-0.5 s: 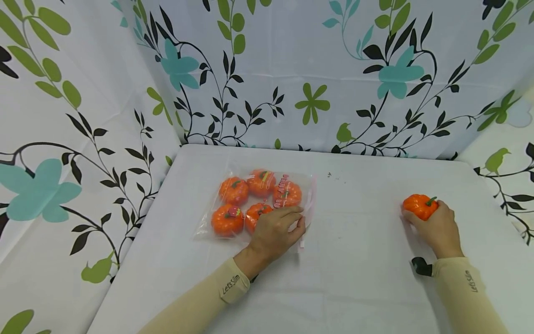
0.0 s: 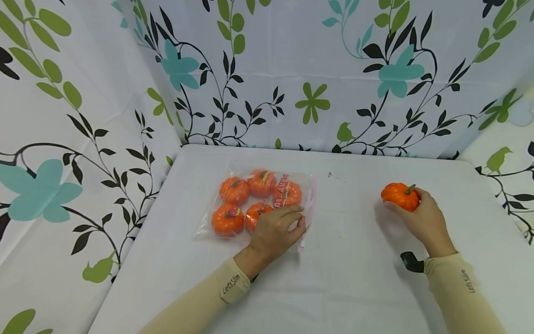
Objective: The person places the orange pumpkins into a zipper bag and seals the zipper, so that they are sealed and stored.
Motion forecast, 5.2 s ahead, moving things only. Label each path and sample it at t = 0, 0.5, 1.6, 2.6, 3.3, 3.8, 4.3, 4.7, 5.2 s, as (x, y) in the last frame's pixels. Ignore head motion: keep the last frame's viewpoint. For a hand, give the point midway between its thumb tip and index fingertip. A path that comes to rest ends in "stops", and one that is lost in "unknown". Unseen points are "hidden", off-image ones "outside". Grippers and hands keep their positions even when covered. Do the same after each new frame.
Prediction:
small orange pumpkin: (400, 197) (364, 198) (307, 216) hidden hidden hidden (285, 221) stops
left hand: (299, 216) (299, 216) (299, 214) (302, 217) (305, 217) (306, 219) (306, 228) (307, 233) (298, 239)
right hand: (398, 195) (361, 196) (299, 214) (292, 216) (297, 218) (302, 217) (312, 222) (318, 232) (311, 251)

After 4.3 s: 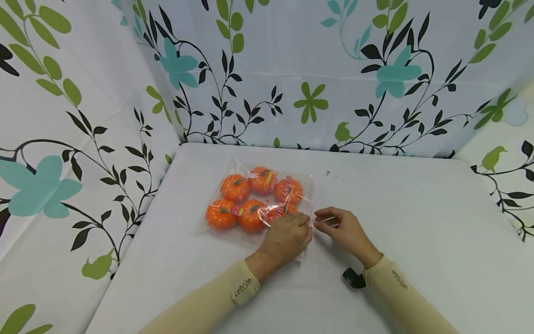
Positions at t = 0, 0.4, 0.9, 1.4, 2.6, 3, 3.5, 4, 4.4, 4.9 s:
small orange pumpkin: (281, 215) (281, 215) (281, 215) (281, 215) (281, 215) (284, 223) (283, 223) (283, 221) (286, 223) (288, 225)
left hand: (304, 226) (305, 231) (297, 237) (291, 253) (290, 260) (289, 260) (288, 261) (289, 262) (288, 267) (286, 270)
right hand: (310, 220) (316, 230) (309, 248) (298, 257) (294, 258) (296, 252) (298, 241) (302, 225) (311, 210) (317, 194)

